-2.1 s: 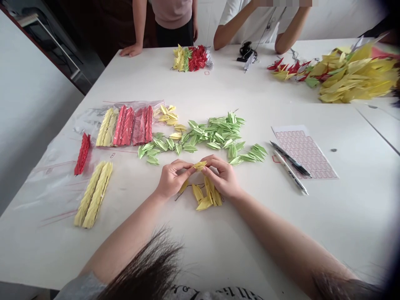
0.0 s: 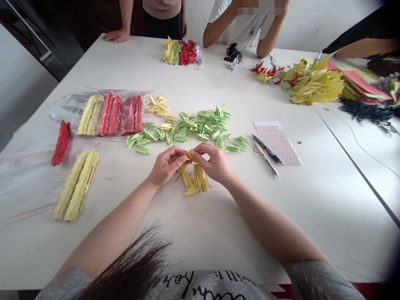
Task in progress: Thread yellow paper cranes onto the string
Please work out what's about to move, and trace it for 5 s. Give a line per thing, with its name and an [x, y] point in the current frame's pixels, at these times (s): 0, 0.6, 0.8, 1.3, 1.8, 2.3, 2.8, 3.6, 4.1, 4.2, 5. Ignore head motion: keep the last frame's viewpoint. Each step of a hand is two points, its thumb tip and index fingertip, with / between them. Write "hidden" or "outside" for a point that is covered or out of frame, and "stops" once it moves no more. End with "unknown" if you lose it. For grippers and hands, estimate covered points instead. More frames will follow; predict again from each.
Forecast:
left hand: [188, 157]/[186, 158] [190, 159]/[185, 152] [189, 158]/[187, 146] [189, 158]/[186, 154] [188, 161]/[187, 154] [187, 164]/[192, 157] [189, 166]/[191, 163] [191, 167]/[190, 164] [190, 169]/[189, 166] [189, 169]/[189, 166] [194, 167]/[189, 166]
right hand: [189, 152]/[192, 159] [196, 150]/[195, 154] [205, 169]/[203, 166] [215, 176]/[207, 171] [221, 170]/[215, 173] [209, 161]/[201, 164] [202, 161]/[202, 167] stops

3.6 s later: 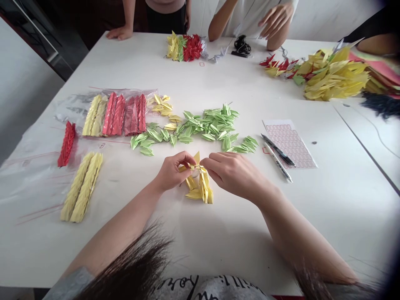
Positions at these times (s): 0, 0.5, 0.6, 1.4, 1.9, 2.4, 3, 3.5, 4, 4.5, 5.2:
left hand: [196, 170]/[195, 166] [195, 171]/[194, 168] [195, 171]/[194, 169] [200, 170]/[194, 168] [201, 163]/[193, 163] [195, 154]/[194, 156] [197, 158]/[191, 162] [194, 156]/[191, 160] [199, 161]/[194, 163] [198, 159]/[191, 168] [198, 159]/[191, 168]
right hand: [209, 164]/[209, 172] [209, 165]/[209, 172] [209, 166]/[209, 172] [210, 164]/[210, 169] [222, 159]/[220, 164] [224, 162]/[223, 168] [225, 163]/[224, 166] [193, 157]/[196, 158] [195, 158]/[199, 162] [197, 158]/[194, 160] [197, 158]/[195, 161]

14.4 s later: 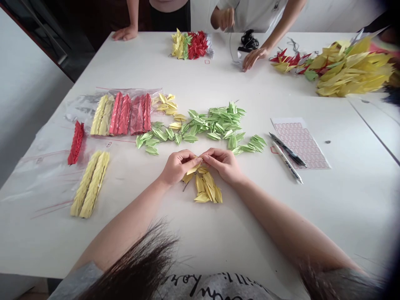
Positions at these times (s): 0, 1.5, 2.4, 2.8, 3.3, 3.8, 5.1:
left hand: [203, 159]/[196, 166] [202, 157]/[196, 165] [202, 158]/[196, 166] [203, 161]/[196, 167] [202, 161]/[196, 167] [202, 160]/[197, 166] [196, 152]/[199, 156]
right hand: [203, 157]/[201, 161] [202, 156]/[202, 159] [201, 155]/[203, 161] [202, 152]/[205, 162] [201, 153]/[204, 161] [202, 153]/[204, 161] [204, 151]/[210, 158]

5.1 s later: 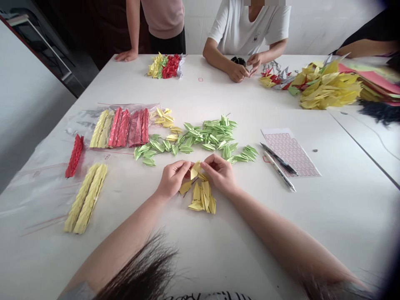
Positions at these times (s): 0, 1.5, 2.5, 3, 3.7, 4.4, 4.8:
left hand: [191, 163]/[195, 167] [200, 169]/[193, 177] [193, 170]/[194, 170] [193, 167]/[191, 167] [198, 173]/[196, 172] [194, 166]/[196, 171] [189, 164]/[197, 155]
right hand: [200, 162]/[206, 169] [205, 160]/[204, 167] [196, 169]/[196, 173] [200, 162]/[199, 171] [199, 170]/[196, 171] [196, 168]/[201, 171] [197, 167]/[198, 171]

